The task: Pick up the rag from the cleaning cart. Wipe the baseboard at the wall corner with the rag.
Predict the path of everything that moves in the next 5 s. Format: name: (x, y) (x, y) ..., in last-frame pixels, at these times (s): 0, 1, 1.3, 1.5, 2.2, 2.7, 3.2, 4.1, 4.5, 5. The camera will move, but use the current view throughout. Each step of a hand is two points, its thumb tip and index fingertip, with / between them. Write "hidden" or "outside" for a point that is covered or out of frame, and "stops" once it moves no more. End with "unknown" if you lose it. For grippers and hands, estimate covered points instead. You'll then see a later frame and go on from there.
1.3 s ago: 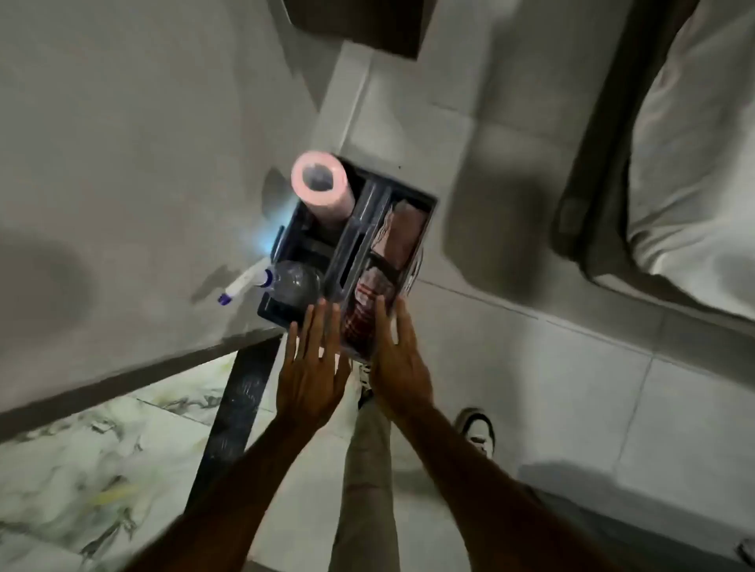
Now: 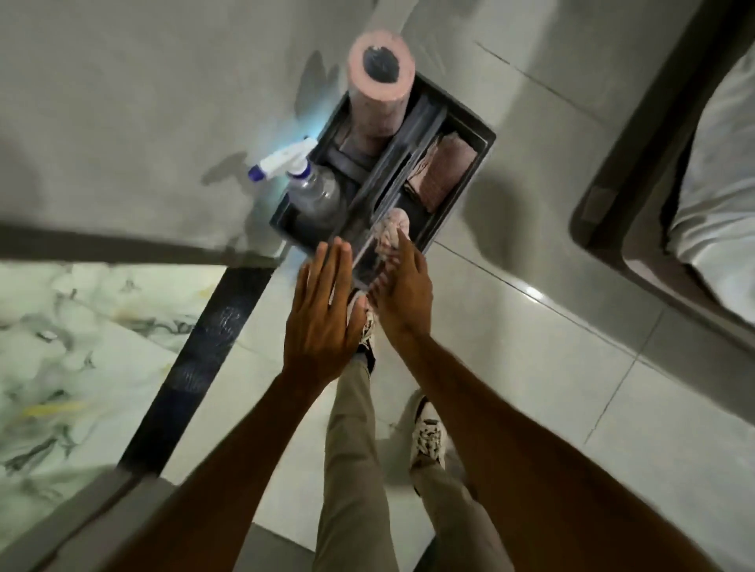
pink and white striped rag: (390, 239) (249, 323) (251, 283) (226, 282) (215, 298) (214, 293) (208, 299) (220, 330) (201, 373) (172, 402)
left hand: (360, 296)/(344, 254) (243, 409)/(222, 400) (269, 376)/(248, 366) (269, 377)/(249, 365) (262, 377)/(244, 366) (262, 376)/(242, 366) (262, 377)/(242, 366) (247, 395)/(225, 392) (235, 412)/(214, 411) (224, 427)/(204, 428)
right hand: (375, 273)/(397, 233) (249, 338)/(246, 316) (258, 302)/(247, 285) (223, 301)/(220, 282) (223, 313)/(210, 300) (217, 312)/(208, 293) (204, 321)/(202, 296) (230, 344)/(214, 334) (218, 382)/(199, 378) (190, 408)/(168, 407)

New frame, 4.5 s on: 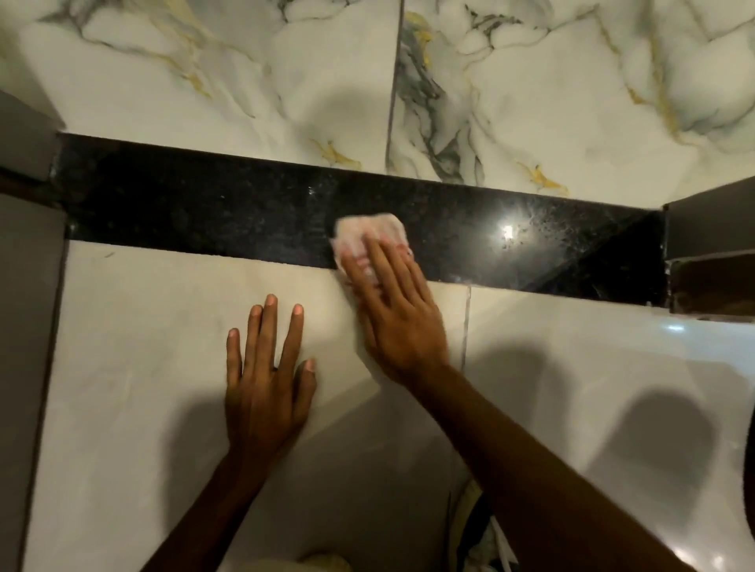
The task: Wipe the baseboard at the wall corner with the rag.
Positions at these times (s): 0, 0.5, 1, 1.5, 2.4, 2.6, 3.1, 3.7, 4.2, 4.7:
pink and white striped rag: (372, 245) (279, 208) (287, 177) (245, 164) (183, 225) (146, 146) (327, 158) (480, 186) (589, 217) (591, 239)
left hand: (302, 355)/(286, 308) (257, 349)/(234, 304) (230, 346)/(192, 308) (222, 346)/(176, 311) (203, 349)/(143, 331) (197, 349)/(144, 329) (264, 353)/(236, 307) (369, 374)/(363, 317) (428, 359)/(425, 302) (428, 360)/(426, 302)
right hand: (364, 293)/(361, 247) (276, 255)/(264, 202) (269, 216)/(273, 165) (227, 199)/(232, 149) (208, 268)/(171, 229) (148, 192)/(123, 134) (316, 201)/(312, 145) (448, 221)/(475, 177) (547, 240)/(588, 205) (545, 272)/(591, 232)

